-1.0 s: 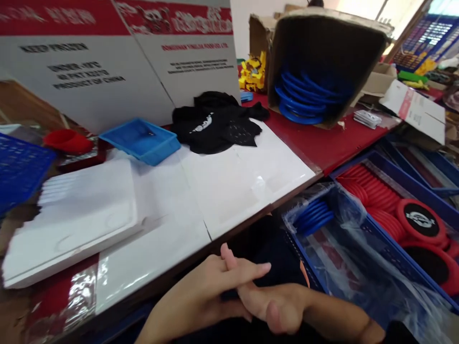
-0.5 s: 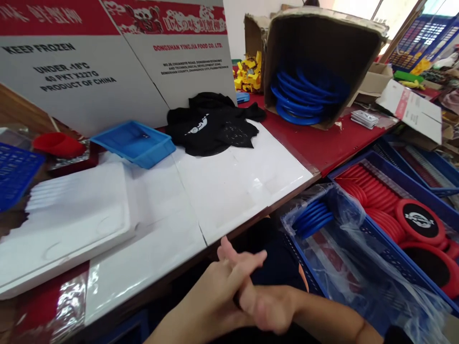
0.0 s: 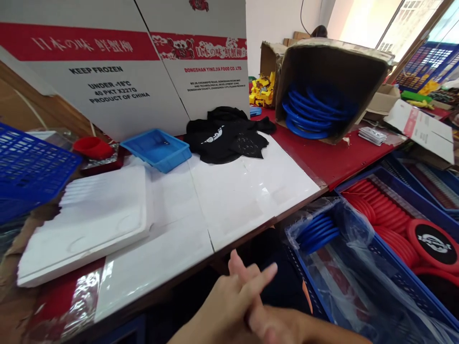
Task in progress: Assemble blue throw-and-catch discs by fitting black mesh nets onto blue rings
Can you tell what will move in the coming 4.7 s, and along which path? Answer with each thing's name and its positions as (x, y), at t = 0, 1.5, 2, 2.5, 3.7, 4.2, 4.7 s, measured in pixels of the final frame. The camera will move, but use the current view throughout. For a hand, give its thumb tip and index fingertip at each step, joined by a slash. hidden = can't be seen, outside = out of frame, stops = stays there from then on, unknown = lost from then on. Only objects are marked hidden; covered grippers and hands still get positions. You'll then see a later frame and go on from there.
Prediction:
blue plastic ring: (321, 241) hidden hidden (305, 183) (216, 206) (221, 212) (217, 210)
black mesh net with white logo: (250, 143) (250, 143) (250, 143) (250, 143) (256, 136) (266, 161) (264, 159)
left hand: (271, 333)/(269, 266) (207, 171)/(213, 185) (212, 172)/(219, 174) (199, 176)/(209, 171) (188, 173)/(196, 176) (194, 187)/(192, 179) (191, 183)/(195, 172)

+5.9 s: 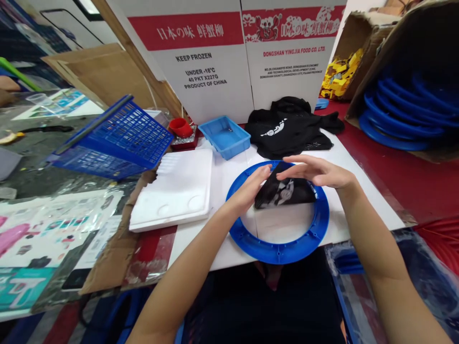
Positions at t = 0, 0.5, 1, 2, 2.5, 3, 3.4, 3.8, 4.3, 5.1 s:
blue plastic ring: (278, 211) (278, 211) (281, 222) stops
black mesh net with white logo: (284, 189) (278, 207) (278, 209) (282, 215) (280, 215) (281, 215) (280, 214) (281, 214) (280, 215) (279, 209)
left hand: (269, 169)/(274, 167) (263, 187)/(274, 179) (274, 211)/(289, 206) (289, 232)/(293, 194) (290, 240)/(291, 200) (285, 213)/(285, 194) (271, 197)/(281, 191) (277, 202)/(282, 194) (273, 183)/(276, 182) (273, 175)/(282, 175)
right hand: (315, 179)/(287, 158) (291, 175)/(286, 165) (297, 177)/(291, 162) (290, 178)/(282, 168) (290, 178)/(282, 168) (290, 178)/(283, 168) (290, 178)/(283, 168) (288, 179)/(283, 173) (284, 184)/(280, 186) (287, 174)/(282, 175)

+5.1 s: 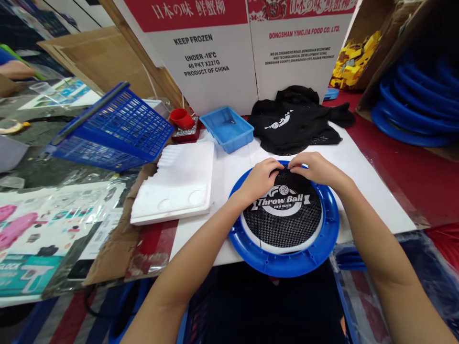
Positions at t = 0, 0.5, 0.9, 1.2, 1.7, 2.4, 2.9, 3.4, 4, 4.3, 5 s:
black mesh net with white logo: (283, 206) (283, 207) (283, 206) (283, 205) (282, 202) (281, 203) (280, 195) (281, 200) (281, 208) stops
left hand: (277, 170)/(286, 170) (277, 171)/(287, 169) (276, 172)/(286, 168) (271, 176)/(284, 170) (270, 168)/(278, 167) (276, 239)/(277, 240) (269, 217)/(272, 217) (282, 232)/(286, 227) (279, 251)/(283, 252) (277, 256)/(283, 260) (275, 255)/(280, 260)
right hand: (292, 169)/(287, 170) (292, 168)/(286, 171) (293, 167)/(285, 170) (293, 168)/(284, 170) (295, 169)/(287, 170) (292, 170)/(285, 165) (287, 215)/(266, 204) (296, 220)/(283, 217) (295, 251)/(283, 254) (296, 256)/(280, 260) (294, 256)/(279, 258)

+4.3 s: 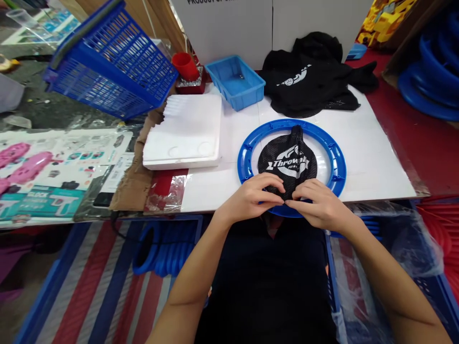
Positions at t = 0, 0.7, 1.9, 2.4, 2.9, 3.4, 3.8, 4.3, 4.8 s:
blue plastic ring: (291, 167) (291, 168) (294, 185) stops
black mesh net with white logo: (288, 162) (287, 162) (286, 177) (286, 175) stops
left hand: (281, 202)/(286, 206) (279, 202)/(283, 206) (279, 145)/(286, 151) (270, 128)/(274, 132) (278, 156)/(279, 151) (274, 138)/(274, 138) stops
right hand: (298, 205)/(283, 206) (296, 205)/(282, 205) (310, 144)/(294, 134) (292, 127)/(281, 126) (303, 133)/(278, 124) (297, 124)/(286, 119) (277, 134)/(272, 136) (279, 133)/(277, 135) (279, 133)/(278, 136)

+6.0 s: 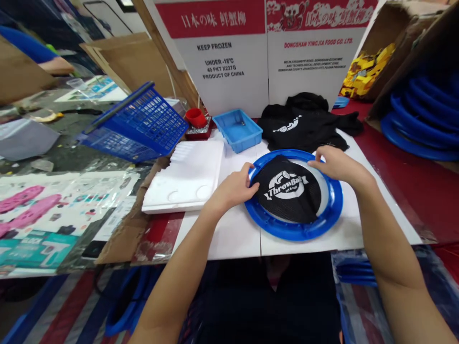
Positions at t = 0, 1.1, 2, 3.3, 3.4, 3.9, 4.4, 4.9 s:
blue plastic ring: (293, 194) (279, 249) (279, 248) (290, 240) (292, 240) (283, 240) stops
black mesh net with white logo: (287, 189) (278, 243) (278, 237) (290, 232) (289, 231) (281, 225) stops
left hand: (259, 184)/(257, 171) (273, 197)/(272, 196) (269, 185)/(271, 187) (269, 209)/(259, 208) (265, 206)/(257, 205) (261, 187)/(260, 190) (261, 190)/(260, 190) (257, 188)/(256, 191)
right hand: (308, 164)/(315, 163) (281, 194)/(282, 197) (275, 183)/(276, 188) (280, 196)/(273, 194) (282, 193)/(280, 192) (289, 184)/(293, 185) (287, 182)/(292, 185) (286, 182)/(288, 186)

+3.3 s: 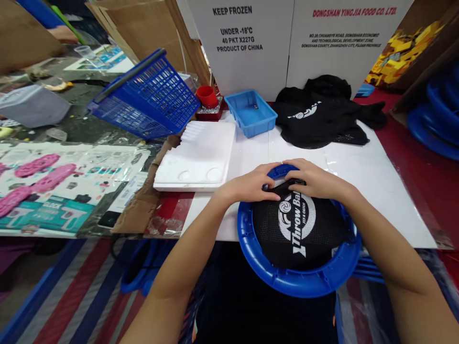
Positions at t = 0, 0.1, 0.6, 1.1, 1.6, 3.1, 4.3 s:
blue plastic ring: (299, 230) (300, 231) (292, 230) (292, 230) (290, 231) stops
black mesh net with white logo: (299, 223) (299, 221) (291, 215) (290, 215) (289, 218) stops
left hand: (280, 198)/(269, 195) (276, 194)/(268, 192) (273, 175)/(271, 177) (273, 178)/(272, 178) (269, 175)/(267, 179) (269, 189)/(262, 187) (259, 183)/(262, 181)
right hand: (291, 186)/(284, 183) (294, 183)/(292, 182) (303, 174)/(306, 176) (302, 172)/(306, 176) (300, 172)/(301, 176) (293, 182)/(284, 176) (287, 171)/(285, 174)

